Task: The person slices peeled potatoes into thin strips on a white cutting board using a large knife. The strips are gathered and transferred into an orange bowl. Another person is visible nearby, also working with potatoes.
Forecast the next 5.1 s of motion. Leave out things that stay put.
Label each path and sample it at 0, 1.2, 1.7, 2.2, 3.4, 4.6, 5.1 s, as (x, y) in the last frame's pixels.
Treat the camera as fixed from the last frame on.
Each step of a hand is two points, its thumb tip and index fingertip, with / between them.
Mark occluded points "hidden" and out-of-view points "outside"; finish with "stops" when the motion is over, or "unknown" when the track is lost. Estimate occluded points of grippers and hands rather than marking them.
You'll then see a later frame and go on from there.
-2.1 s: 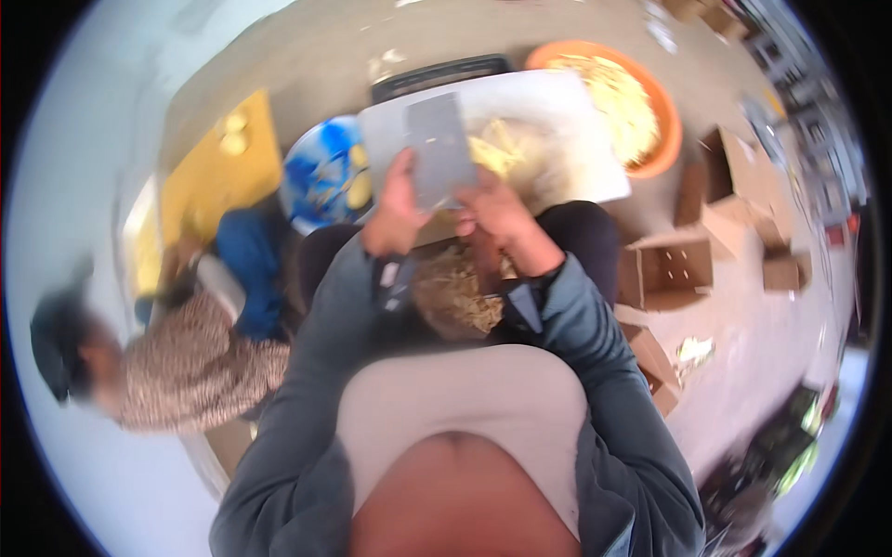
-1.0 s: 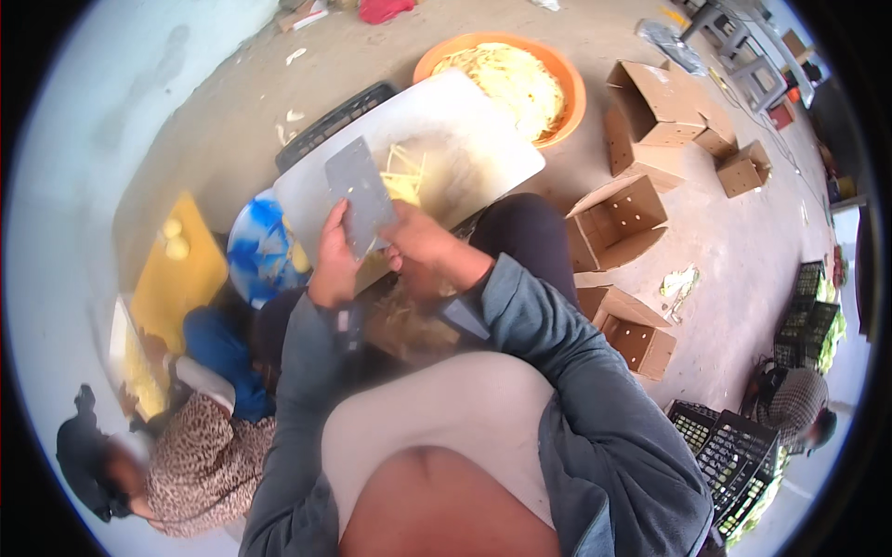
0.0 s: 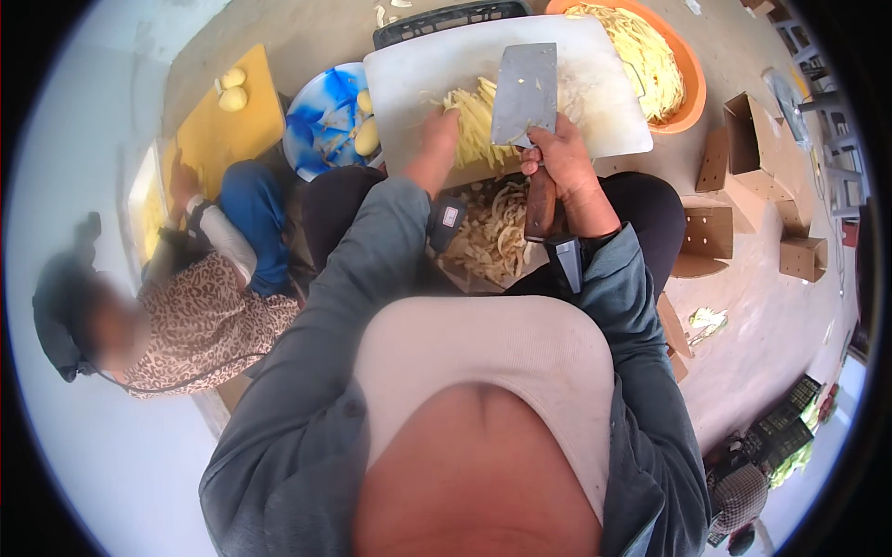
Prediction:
cleaver with wooden handle: (527, 109) (577, 169) (568, 184) (564, 181) (538, 107) (507, 127) (491, 132)
left hand: (452, 108)/(453, 105) (438, 108)/(442, 104) (441, 113)/(443, 114) (445, 136)/(416, 129) (477, 134)/(438, 120) (488, 128)/(446, 116) (482, 127)/(443, 116)
right hand: (528, 129)/(528, 115) (576, 193)/(578, 178) (569, 207)/(573, 194) (567, 211)/(566, 195) (553, 135)/(550, 125) (516, 162)/(519, 151) (502, 164)/(509, 151)

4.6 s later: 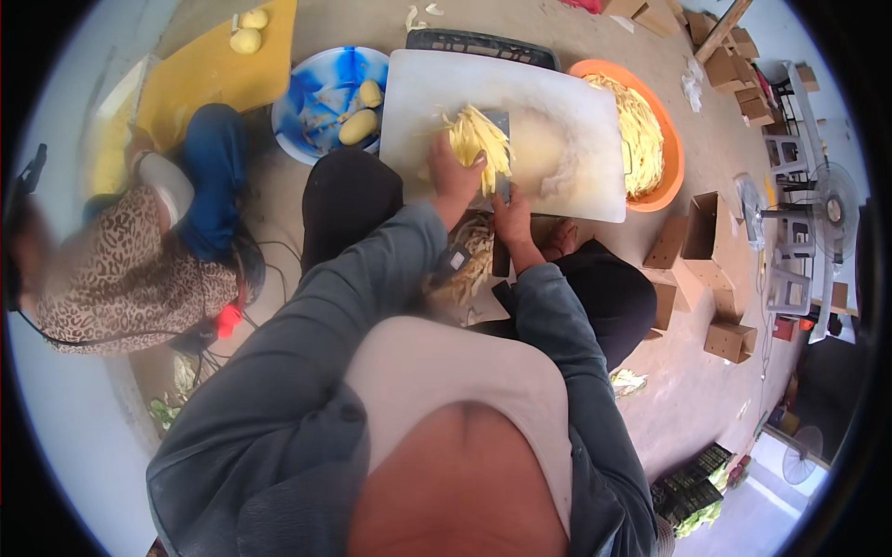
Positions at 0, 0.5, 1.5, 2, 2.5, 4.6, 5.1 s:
cleaver with wooden handle: (496, 160) (482, 159) (493, 158) (505, 156) (526, 142) (654, 109) (555, 112)
large bunch of potato strips: (478, 142) (476, 143) (486, 140) (510, 137) (537, 124) hidden hidden
left hand: (482, 155)/(446, 130) (476, 153)/(442, 129) (448, 121)/(448, 119) (450, 126)/(446, 123) (452, 133)/(446, 123) (515, 142)/(517, 145) (528, 123)/(498, 100)
right hand: (495, 195)/(499, 186) (483, 193)/(492, 183) (489, 188)/(490, 183) (506, 183)/(504, 178) (527, 172)/(527, 171) (652, 135)/(651, 123) (557, 157)/(563, 133)

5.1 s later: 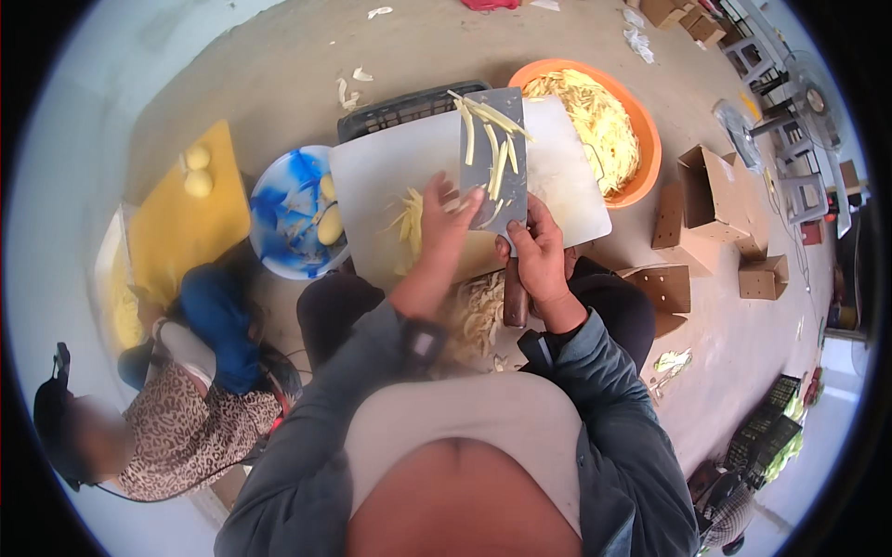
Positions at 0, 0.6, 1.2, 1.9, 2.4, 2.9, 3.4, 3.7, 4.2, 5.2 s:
cleaver with wooden handle: (495, 174) (477, 191) (476, 201) (456, 218) (465, 204) (478, 205) (484, 211) (479, 200) (449, 203) (435, 221)
small bunch of potato strips: (410, 221) (410, 221) (410, 221) (410, 221) (410, 221) (410, 221) (426, 224) (429, 223) (427, 225) (426, 216)
left hand: (476, 192)/(442, 174) (456, 185)/(442, 168) (438, 186)/(444, 180) (428, 179)/(435, 176) (428, 197)/(422, 187) (427, 192)/(423, 166) (404, 196)/(406, 181) (408, 201)/(403, 188) (413, 205)/(400, 194) (414, 203)/(400, 184)
right hand: (512, 222)/(511, 192) (495, 245)/(494, 213) (501, 250)/(498, 218) (490, 267)/(485, 235) (497, 255)/(494, 221) (505, 251)/(502, 220) (509, 244)/(505, 221) (502, 247)/(499, 219) (481, 245)/(477, 220) (453, 256)/(450, 237)

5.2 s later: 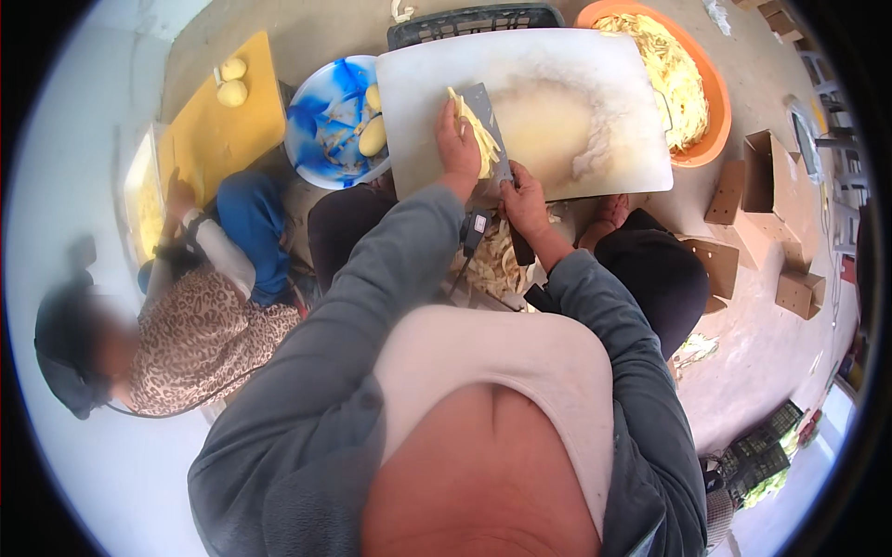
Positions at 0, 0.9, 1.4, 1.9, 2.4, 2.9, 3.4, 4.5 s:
cleaver with wooden handle: (486, 142) (495, 138) (513, 130) (511, 127) (570, 95) (723, 73) (703, 85) (527, 115)
small bunch of potato strips: (477, 134) (483, 120) (505, 106) (504, 103) (568, 68) (730, 59) hidden hidden
left hand: (465, 120)/(451, 99) (420, 80)/(444, 69) (409, 73)/(444, 59) (404, 78)/(436, 64) (436, 88)/(450, 80) (477, 108)/(484, 96) (485, 111)/(494, 100) (478, 66)/(456, 58)
right hand: (502, 181)/(500, 161) (510, 178)/(502, 159) (530, 172)/(524, 155) (529, 173)/(522, 148) (579, 148)/(576, 124) (714, 90)/(718, 80) (699, 105)/(708, 95) (567, 178)/(560, 136)

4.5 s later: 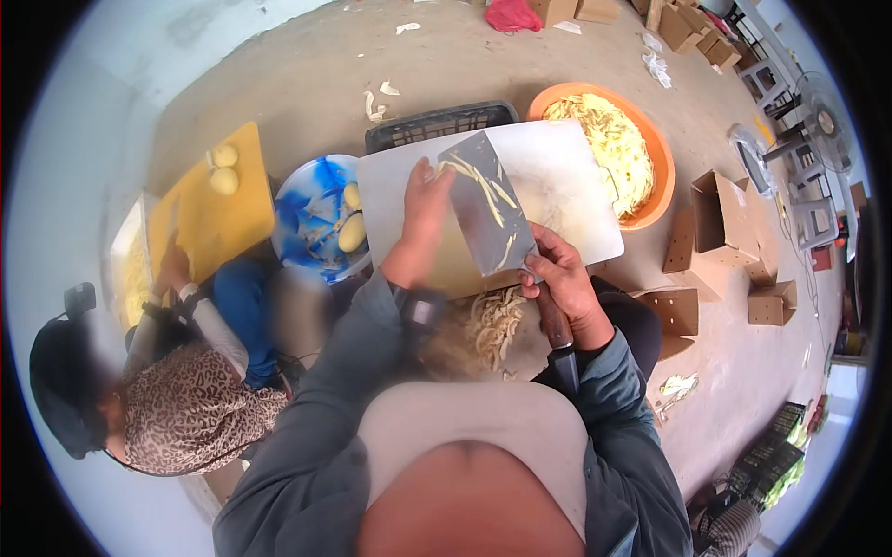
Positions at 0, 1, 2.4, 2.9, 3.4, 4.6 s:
cleaver with wooden handle: (489, 212) (484, 213) (500, 211) (508, 207) (493, 248) (481, 251)
left hand: (446, 170)/(426, 162) (476, 185)/(443, 171) (483, 218)/(490, 201) (466, 226)/(465, 205) (420, 192)/(426, 192) (426, 195)/(437, 187)
right hand: (526, 261)/(518, 226) (510, 266)/(507, 230) (523, 256)/(522, 227) (530, 259)/(528, 227) (495, 275)/(490, 257) (498, 286)/(497, 260)

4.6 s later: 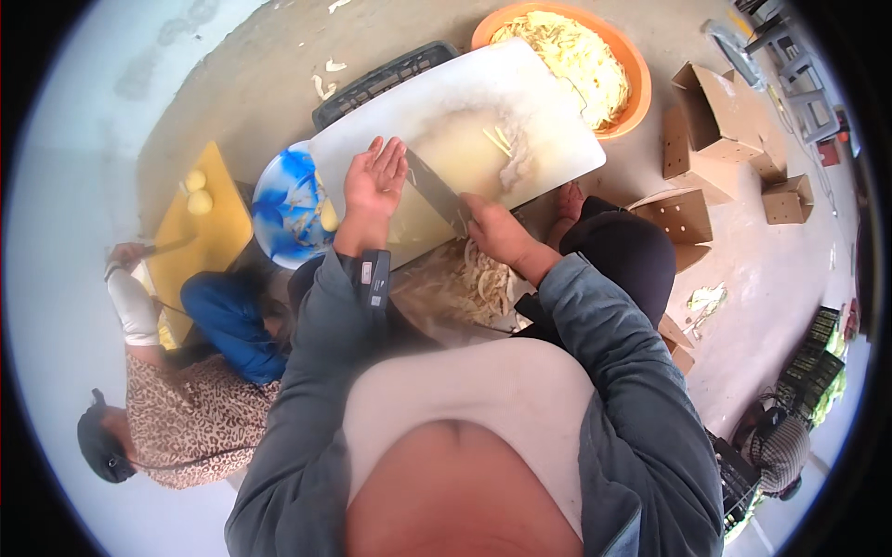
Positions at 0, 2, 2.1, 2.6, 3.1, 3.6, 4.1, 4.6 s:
cleaver with wooden handle: (436, 191) (423, 112) (413, 115) (436, 145) stops
large peeled potato: (329, 213) (329, 213) (329, 213) (329, 213) (329, 213) (341, 207) (350, 214) (330, 215)
left hand: (371, 152)/(382, 141) (394, 139)/(402, 132) (386, 138)/(394, 135) (230, 195)/(238, 189) (322, 225)/(326, 219) (346, 224)/(328, 203) (356, 226)/(337, 202) (322, 214)/(320, 199)
right hand: (470, 224)/(462, 197) (471, 175)/(467, 153) (453, 184)/(445, 164) (431, 233)/(419, 219) (451, 262)/(436, 246) (456, 263)/(443, 247) (452, 259)/(449, 245) (454, 258)/(453, 248)

